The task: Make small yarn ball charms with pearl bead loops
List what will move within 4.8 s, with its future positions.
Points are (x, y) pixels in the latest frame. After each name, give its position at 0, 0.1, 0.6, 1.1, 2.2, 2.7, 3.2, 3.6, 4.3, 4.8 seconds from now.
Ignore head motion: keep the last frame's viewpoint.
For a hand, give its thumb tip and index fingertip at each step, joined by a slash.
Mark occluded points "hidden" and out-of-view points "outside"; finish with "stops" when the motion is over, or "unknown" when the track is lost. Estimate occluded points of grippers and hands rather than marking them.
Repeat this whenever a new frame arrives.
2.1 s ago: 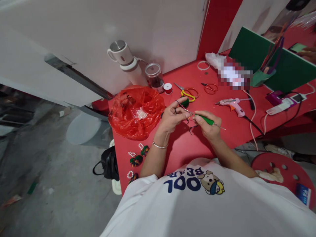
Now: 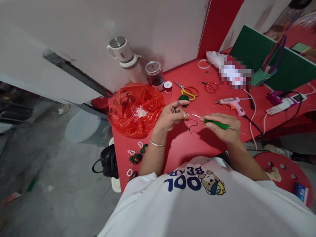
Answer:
green-handled crochet hook: (216, 123) (212, 124) (209, 121) (209, 119) (209, 118) (208, 118) (208, 118) (207, 119) (206, 118) (204, 115)
left hand: (188, 116)/(189, 103) (191, 115)/(190, 105) (190, 114)/(187, 110) (189, 115)/(187, 111) (187, 112)/(189, 110) (189, 112)/(191, 108) (192, 111)/(187, 109) (194, 112)/(192, 102) (193, 113)/(189, 98) (191, 111)/(188, 99)
right hand: (205, 123)/(203, 118) (200, 123)/(199, 117) (197, 119)/(196, 114) (197, 119)/(196, 114) (197, 116)/(196, 112) (198, 116)/(197, 111) (198, 117)/(197, 112) (197, 117)/(196, 111) (197, 115)/(194, 111) (196, 111)/(193, 109)

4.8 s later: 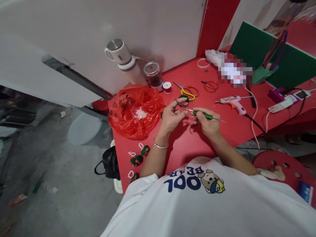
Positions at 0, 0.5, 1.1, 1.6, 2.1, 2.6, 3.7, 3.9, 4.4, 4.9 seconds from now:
green-handled crochet hook: (204, 115) (204, 115) (200, 120) (206, 127) (202, 130) (201, 128) (205, 124) (205, 122) stops
small crocheted yarn piece with loose tail: (189, 114) (188, 114) (188, 114) (185, 117) (186, 118) (183, 118) stops
left hand: (190, 112)/(187, 99) (191, 110)/(184, 95) (189, 108)/(178, 92) (187, 116)/(185, 100) (186, 118)/(187, 104) (182, 119)/(186, 105) (183, 114)/(181, 109) stops
right hand: (195, 112)/(192, 109) (195, 112)/(192, 109) (193, 117)/(192, 112) (195, 125)/(192, 121) (195, 128)/(188, 125) (195, 129)/(188, 129) (193, 121)/(191, 117) stops

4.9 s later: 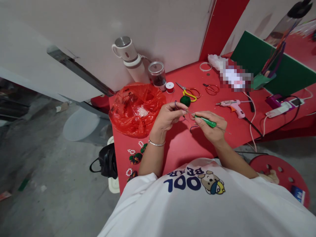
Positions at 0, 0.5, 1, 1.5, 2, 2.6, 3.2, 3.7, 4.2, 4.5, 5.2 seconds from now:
green-handled crochet hook: (206, 121) (206, 121) (205, 121) (203, 112) (193, 101) (200, 108) (205, 104) (204, 104) (203, 98) stops
small crocheted yarn piece with loose tail: (187, 115) (187, 114) (187, 114) (188, 108) (181, 94) (180, 98) (183, 96) (182, 95) (187, 95) stops
left hand: (189, 113)/(186, 108) (188, 113)/(187, 109) (189, 112)/(188, 108) (192, 106)/(186, 85) (182, 86)/(172, 72) (183, 96)/(183, 84) (185, 93)/(182, 90) (185, 92)/(183, 90) (190, 92)/(189, 91) (191, 93)/(190, 92) (187, 95)/(188, 93)
right hand: (195, 118)/(194, 115) (194, 118)/(193, 114) (194, 118)/(192, 114) (192, 109)/(191, 105) (185, 99)/(185, 92) (193, 108)/(189, 103) (193, 104)/(193, 98) (194, 101)/(193, 96) (190, 92)/(193, 91) stops

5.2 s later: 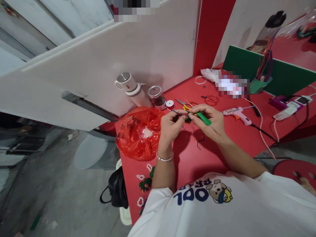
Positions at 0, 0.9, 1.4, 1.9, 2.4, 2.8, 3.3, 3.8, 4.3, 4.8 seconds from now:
green-handled crochet hook: (202, 118) (223, 133) (228, 135) (224, 133) (219, 132) (220, 134) (219, 142) (223, 143) (224, 151) (224, 150)
small crocheted yarn piece with loose tail: (188, 117) (191, 130) (197, 131) (195, 130) (201, 131) (202, 132) (202, 133) (199, 136) (199, 138) (202, 140)
left hand: (187, 116)/(188, 113) (193, 127)/(190, 126) (199, 129)/(195, 128) (197, 127)/(194, 128) (204, 130)/(198, 122) (205, 129)/(195, 115) (205, 127)/(187, 107) (202, 136)/(194, 117) (202, 140)/(198, 122) (206, 138)/(199, 117)
right hand: (189, 115)/(192, 113) (215, 128)/(207, 126) (218, 130)/(211, 128) (215, 128)/(207, 127) (210, 129)/(204, 126) (208, 133)/(203, 128) (211, 140)/(204, 130) (209, 141)/(206, 138) (213, 148)/(208, 147) (210, 146)/(207, 145)

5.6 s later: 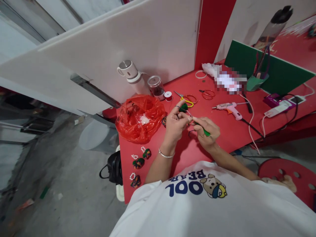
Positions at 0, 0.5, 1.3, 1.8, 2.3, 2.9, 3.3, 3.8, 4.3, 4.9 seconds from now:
green-handled crochet hook: (202, 129) (205, 132) (205, 134) (205, 134) (208, 130) (209, 126) (208, 127) (211, 132) (210, 126) (209, 128)
left hand: (193, 118)/(185, 97) (190, 120)/(187, 102) (188, 124)/(189, 114) (193, 121)/(191, 108) (194, 120)/(191, 108) (194, 116)/(188, 103) (193, 118)/(190, 104) (190, 123)/(192, 113) (196, 122)/(196, 112) (193, 121)/(193, 109)
right hand: (194, 125)/(192, 118) (195, 132)/(192, 125) (198, 134)/(193, 132) (194, 130)/(191, 127) (198, 127)/(195, 124) (205, 120)/(197, 117) (203, 127)/(197, 121) (201, 136)/(198, 129) (202, 124)/(196, 122) (201, 128)/(197, 123)

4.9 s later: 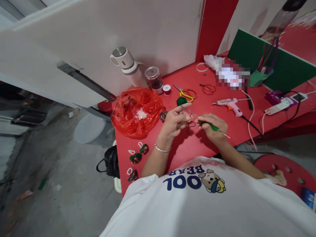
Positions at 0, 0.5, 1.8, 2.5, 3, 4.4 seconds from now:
green-handled crochet hook: (209, 125) (210, 129) (210, 127) (215, 129) (212, 126) (200, 126)
left hand: (193, 118)/(193, 104) (189, 122)/(192, 112) (190, 120)/(192, 109) (186, 123)/(192, 113) (195, 124)/(197, 109) (193, 115)/(189, 116)
right hand: (201, 125)/(197, 119) (202, 130)/(198, 123) (199, 128)/(197, 122) (205, 129)/(200, 126) (203, 124)/(199, 121) (232, 111)/(232, 109)

